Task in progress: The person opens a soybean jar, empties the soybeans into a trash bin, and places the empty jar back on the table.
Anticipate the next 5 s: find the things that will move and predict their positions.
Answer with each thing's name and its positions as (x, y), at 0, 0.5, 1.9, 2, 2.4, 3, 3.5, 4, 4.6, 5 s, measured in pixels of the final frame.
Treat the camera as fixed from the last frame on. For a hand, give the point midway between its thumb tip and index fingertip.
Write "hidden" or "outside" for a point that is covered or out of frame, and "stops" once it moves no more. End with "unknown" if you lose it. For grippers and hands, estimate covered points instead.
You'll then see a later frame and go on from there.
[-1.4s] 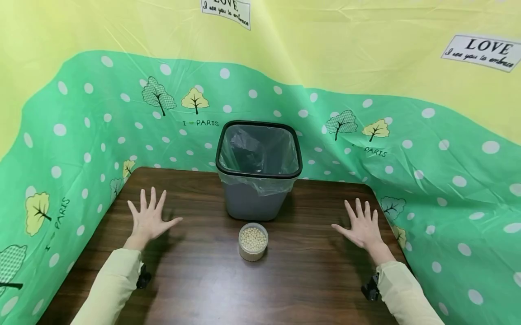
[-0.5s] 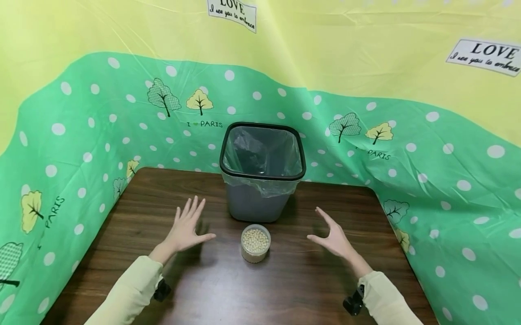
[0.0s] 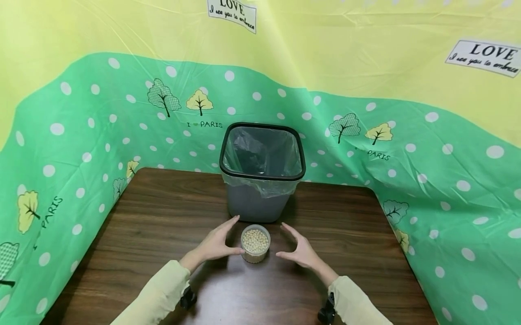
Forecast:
clear plastic jar: (256, 246) (255, 245) (263, 219) (264, 217) (267, 213) (269, 215) (267, 214) (267, 219) (268, 217) (267, 212)
round translucent lid: (256, 239) (255, 239) (260, 216) (261, 215) (262, 210) (264, 212) (263, 211) (265, 217) (266, 215) (266, 210)
soybeans: (256, 242) (255, 242) (262, 217) (262, 215) (264, 212) (267, 214) (265, 213) (265, 219) (266, 217) (266, 212)
left hand: (249, 234) (257, 240) (260, 218) (260, 216) (262, 210) (267, 213) (265, 212) (266, 215) (265, 215) (265, 210)
right hand: (288, 240) (268, 247) (273, 222) (273, 219) (275, 215) (278, 217) (276, 216) (277, 219) (277, 217) (278, 213)

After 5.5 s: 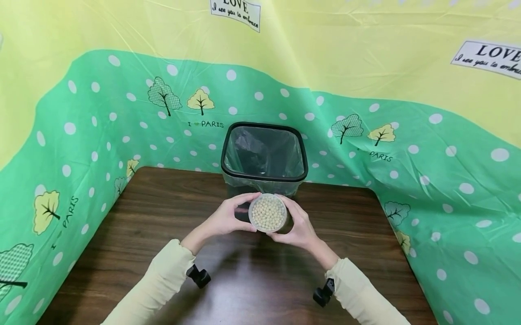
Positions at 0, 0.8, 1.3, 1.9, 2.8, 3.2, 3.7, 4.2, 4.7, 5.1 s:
clear plastic jar: (269, 215) (271, 223) (271, 225) (272, 224) (271, 226) (271, 229) (272, 226) stops
round translucent lid: (267, 213) (265, 220) (266, 222) (267, 220) (265, 222) (265, 224) (266, 222) (266, 221) (264, 218) (258, 210)
soybeans: (268, 215) (267, 222) stops
left hand: (265, 213) (264, 220) (263, 221) (265, 219) (264, 218) (265, 223) (267, 221) (266, 221) (265, 219) (257, 213)
right hand: (281, 215) (278, 223) stops

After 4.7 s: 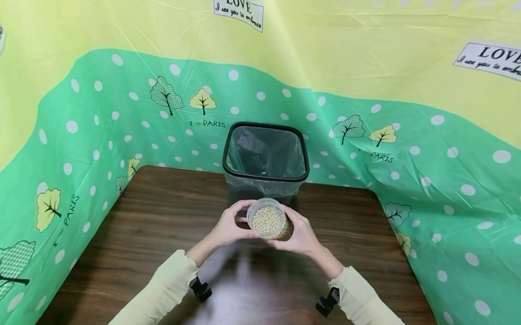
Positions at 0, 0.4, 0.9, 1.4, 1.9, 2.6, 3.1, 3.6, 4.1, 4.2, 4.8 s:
clear plastic jar: (271, 222) (272, 224) (288, 225) (295, 226) (298, 227) (304, 225) (309, 223) (326, 194) (329, 148) (325, 144) (313, 137)
round translucent lid: (265, 218) (260, 210) (215, 217) (200, 238) stops
soybeans: (269, 221) (269, 223) (286, 223) (294, 223) (297, 224) (302, 222) (307, 220) (324, 191) (327, 144) (324, 141) (312, 134)
left hand: (266, 219) (258, 213) (215, 220) (202, 239) (198, 246) (217, 177) (236, 161) (237, 160) unknown
right hand: (279, 224) (281, 225) (299, 226) (307, 227) (310, 228) (315, 226) (321, 224) (340, 195) (341, 146) (336, 142) (324, 136)

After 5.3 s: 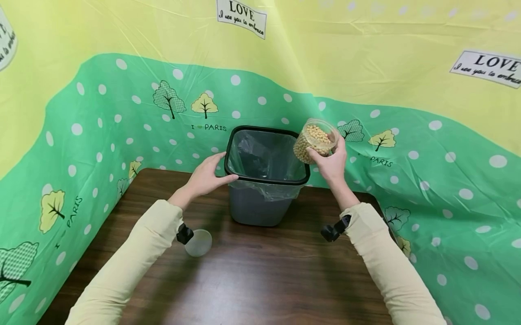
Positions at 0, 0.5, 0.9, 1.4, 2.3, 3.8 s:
clear plastic jar: (315, 142) (313, 139) (311, 139) (304, 140) (301, 136) (299, 135)
soybeans: (313, 144) (311, 142) (310, 138) (302, 141) (295, 145) (292, 153)
right hand: (330, 137) (328, 135) (320, 138) (316, 142) (314, 138) (309, 140)

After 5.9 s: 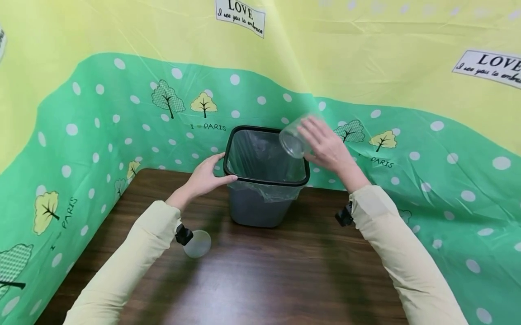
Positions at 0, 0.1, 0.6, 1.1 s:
clear plastic jar: (299, 136) (300, 141) (342, 151) hidden
right hand: (310, 141) (311, 142) (354, 153) unknown

